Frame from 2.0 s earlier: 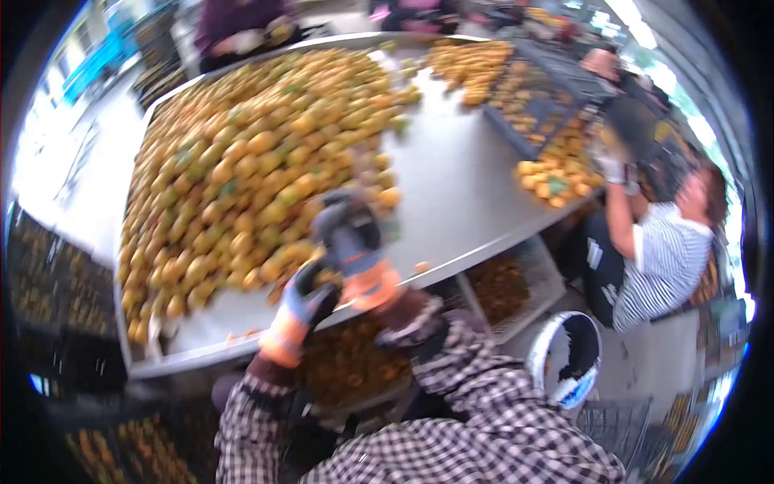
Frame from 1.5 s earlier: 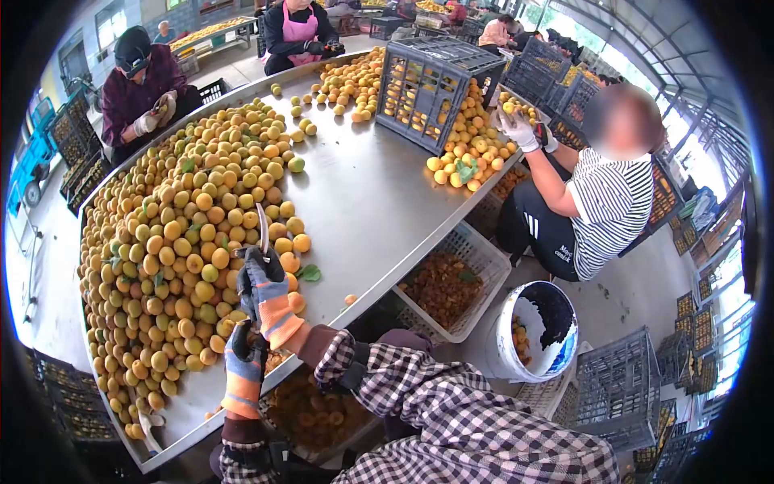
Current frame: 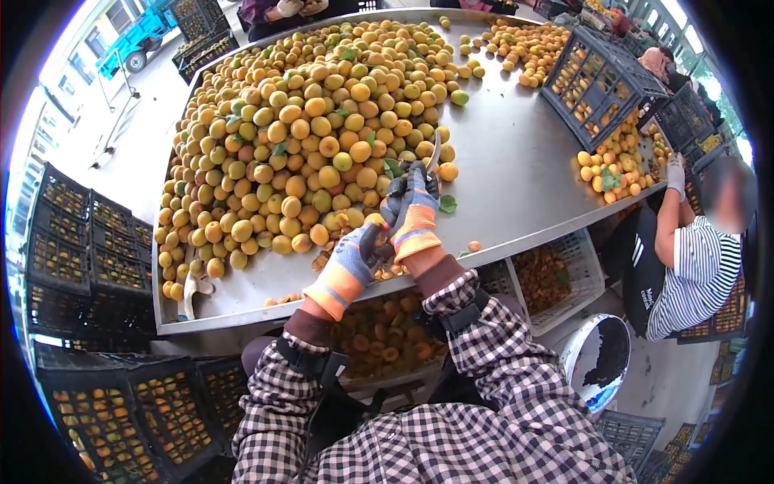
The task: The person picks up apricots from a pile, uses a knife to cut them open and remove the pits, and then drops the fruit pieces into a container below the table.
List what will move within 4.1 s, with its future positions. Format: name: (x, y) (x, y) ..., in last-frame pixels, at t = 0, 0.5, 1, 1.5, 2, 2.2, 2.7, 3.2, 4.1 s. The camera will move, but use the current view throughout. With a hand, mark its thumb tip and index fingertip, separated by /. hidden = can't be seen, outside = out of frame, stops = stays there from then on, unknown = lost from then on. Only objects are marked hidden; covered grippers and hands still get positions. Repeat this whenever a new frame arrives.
curved knife: (432, 165) (434, 177) (433, 169) (417, 196) (405, 206) (399, 200) (373, 237) (367, 243) (357, 243)
yellow-green apricot: (406, 247) (406, 247) (406, 247) (406, 247) (385, 237) (374, 228) (342, 231) (340, 240) (330, 239)
left hand: (391, 253)/(387, 228) (385, 255)/(385, 234) (385, 245)/(379, 232) (390, 281)/(397, 279) (383, 266)/(377, 225) (387, 251)/(374, 210) (355, 250)/(345, 214) (353, 260)/(345, 221) (344, 258)/(342, 220)
right hand: (416, 161)/(406, 169) (421, 170)/(414, 181) (421, 164)/(412, 173) (403, 218)/(417, 201) (388, 231)/(394, 220) (382, 220)/(383, 216) (390, 259)/(382, 236) (380, 263)/(374, 244) (367, 266)/(360, 251)

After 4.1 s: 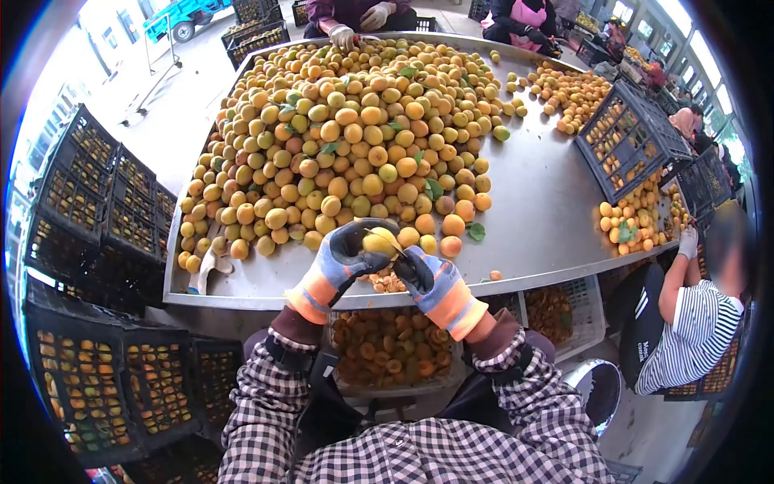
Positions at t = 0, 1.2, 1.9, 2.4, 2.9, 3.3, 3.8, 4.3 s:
curved knife: (398, 252) (399, 244) (393, 225) (388, 234) (445, 217) (493, 201) (492, 182) (500, 179)
yellow-green apricot: (379, 242) (388, 232) (391, 234) (388, 236) (385, 246) (416, 262) (420, 255) hidden
left hand: (390, 262)/(391, 227) (379, 234)/(403, 226) (394, 243)/(397, 228) (378, 248)/(381, 225) (394, 257)/(396, 220) (420, 278)/(427, 231) (424, 268)/(426, 226) (403, 248)/(399, 222)
right hand: (403, 275)/(400, 260) (391, 268)/(387, 250) (397, 258)/(402, 210) (390, 258)/(394, 219) (426, 246)/(420, 223) (467, 198)/(457, 192) (469, 182)/(463, 183) (484, 172)/(476, 179)

